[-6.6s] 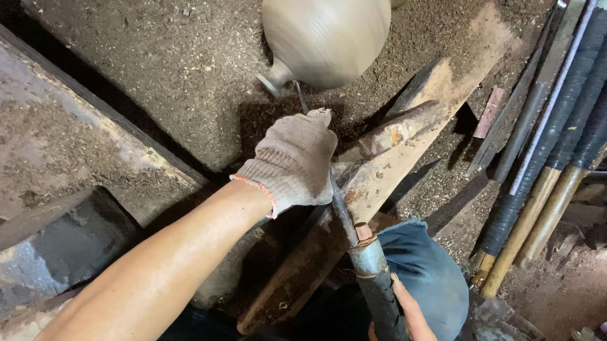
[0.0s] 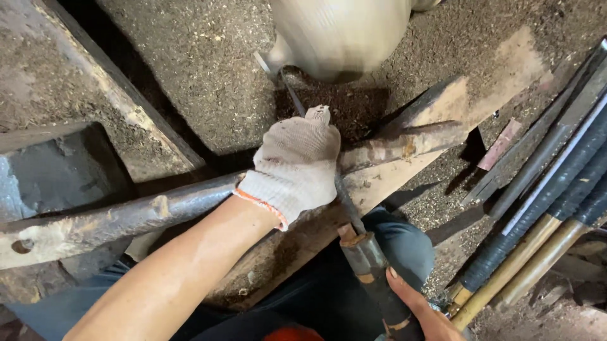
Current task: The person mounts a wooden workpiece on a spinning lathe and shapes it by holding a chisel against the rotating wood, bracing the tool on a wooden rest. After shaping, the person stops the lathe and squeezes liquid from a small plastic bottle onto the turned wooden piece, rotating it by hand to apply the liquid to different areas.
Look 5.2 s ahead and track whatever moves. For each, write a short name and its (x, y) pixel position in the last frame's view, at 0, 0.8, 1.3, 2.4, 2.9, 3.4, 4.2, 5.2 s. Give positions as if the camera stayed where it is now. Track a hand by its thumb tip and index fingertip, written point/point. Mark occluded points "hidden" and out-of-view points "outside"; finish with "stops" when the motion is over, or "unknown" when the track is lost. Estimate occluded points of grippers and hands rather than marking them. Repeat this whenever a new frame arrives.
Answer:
long chisel with black-wrapped handle: (358, 230) (352, 231) (345, 234) (346, 236) (335, 246) (319, 259) (319, 252) (324, 246)
wooden tool rest bar with holes: (223, 194) (223, 194) (223, 194) (223, 194) (218, 179) (240, 197) stops
left hand: (321, 156)/(317, 142) (319, 164)/(315, 150) (321, 173)/(315, 158) (320, 167)/(315, 140) (217, 216)/(157, 183) (295, 175)/(319, 141) (302, 179)/(298, 155) (298, 182)/(303, 162)

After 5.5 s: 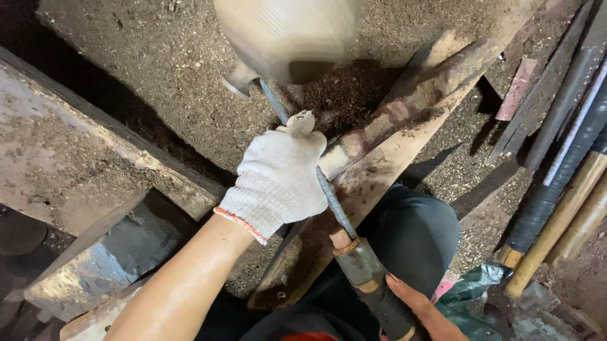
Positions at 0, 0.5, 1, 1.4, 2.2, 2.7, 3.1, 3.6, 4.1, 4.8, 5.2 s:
long chisel with black-wrapped handle: (350, 232) (349, 233) (346, 234) (345, 233) (351, 231) (351, 231) (348, 233) (347, 233) (345, 232) (326, 240) (323, 245)
left hand: (310, 181)/(309, 159) (320, 172)/(312, 157) (313, 180)/(309, 161) (317, 178)/(303, 167) (313, 179)/(305, 161) (314, 179)/(307, 161) (310, 184)/(306, 159) (313, 184)/(309, 165) (317, 187)/(308, 157) (303, 187)/(292, 166) (278, 197)/(286, 174)
right hand: (390, 334)/(397, 284) (394, 332)/(394, 281) (393, 329)/(396, 283) (391, 330)/(390, 288) (408, 326)/(395, 277) (404, 322)/(394, 282) (393, 328)/(393, 285) (397, 326)/(396, 285) (384, 328)/(390, 278) (355, 340)/(365, 289) outside/(363, 293)

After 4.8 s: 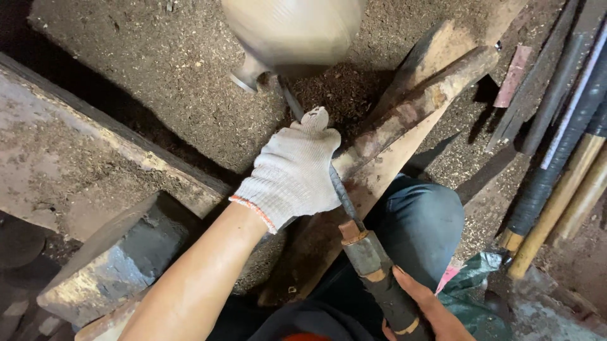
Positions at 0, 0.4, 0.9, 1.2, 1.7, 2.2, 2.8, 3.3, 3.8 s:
long chisel with black-wrapped handle: (358, 225) (357, 230) (362, 221) (365, 217) (372, 205) (383, 193) (381, 207) (377, 219) (383, 213)
left hand: (338, 171)/(325, 152) (314, 183)/(318, 161) (318, 188)/(320, 159) (321, 188)/(319, 160) (326, 185)/(319, 158) (325, 182)/(318, 154) (336, 190)/(325, 156) (337, 189)/(327, 156) (336, 181)/(326, 155)
right hand: (393, 326)/(398, 274) (387, 332)/(397, 277) (398, 304)/(409, 265) (406, 294)/(417, 257) (424, 250)/(404, 255) (446, 242)/(431, 237) (436, 274)/(427, 256) (414, 303)/(425, 264) (421, 304)/(434, 257)

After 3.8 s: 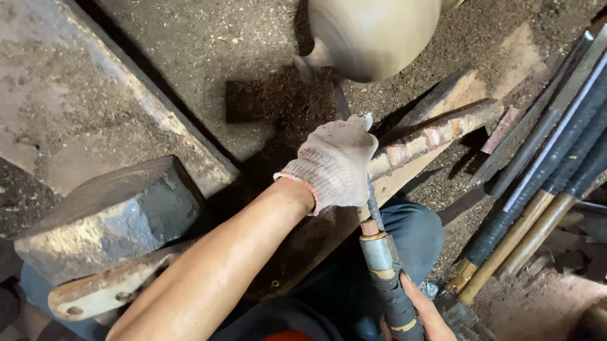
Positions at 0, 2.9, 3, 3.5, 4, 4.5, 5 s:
long chisel with black-wrapped handle: (377, 227) (372, 222) (360, 217) (358, 213) (359, 216) (358, 219) (363, 221)
left hand: (357, 185)/(352, 159) (342, 164)/(351, 137) (336, 168)/(336, 146) (338, 169)/(333, 151) (339, 170)/(338, 148) (345, 173)/(341, 153) (345, 171)/(339, 150)

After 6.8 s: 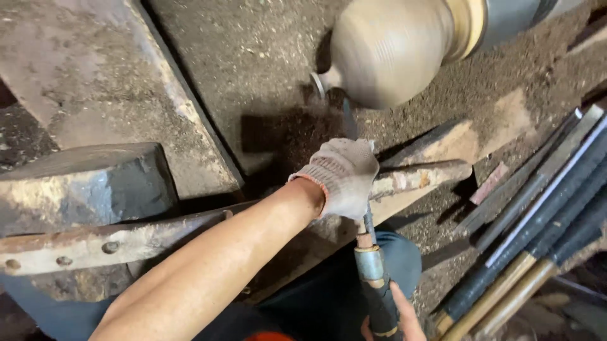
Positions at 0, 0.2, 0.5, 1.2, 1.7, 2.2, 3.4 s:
long chisel with black-wrapped handle: (367, 239) (367, 233) (367, 231) (361, 244) (360, 244) (356, 245) (388, 256)
left hand: (352, 213)/(350, 180) (350, 206)/(347, 170) (350, 210)/(349, 174) (348, 215)/(351, 189) (352, 205)/(356, 186) (353, 202)/(363, 182) (368, 211)/(368, 191)
right hand: (393, 313)/(374, 317) (395, 277)/(372, 300) (394, 273)/(367, 286) (382, 293)/(367, 291) outside/(360, 305) outside/(354, 309) outside/(402, 306)

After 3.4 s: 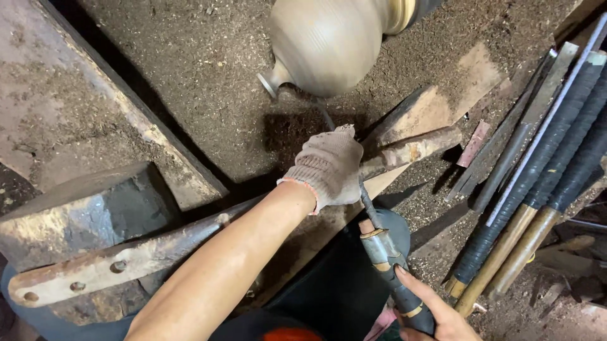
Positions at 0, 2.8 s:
left hand: (344, 186)/(341, 167) (285, 78)/(255, 55)

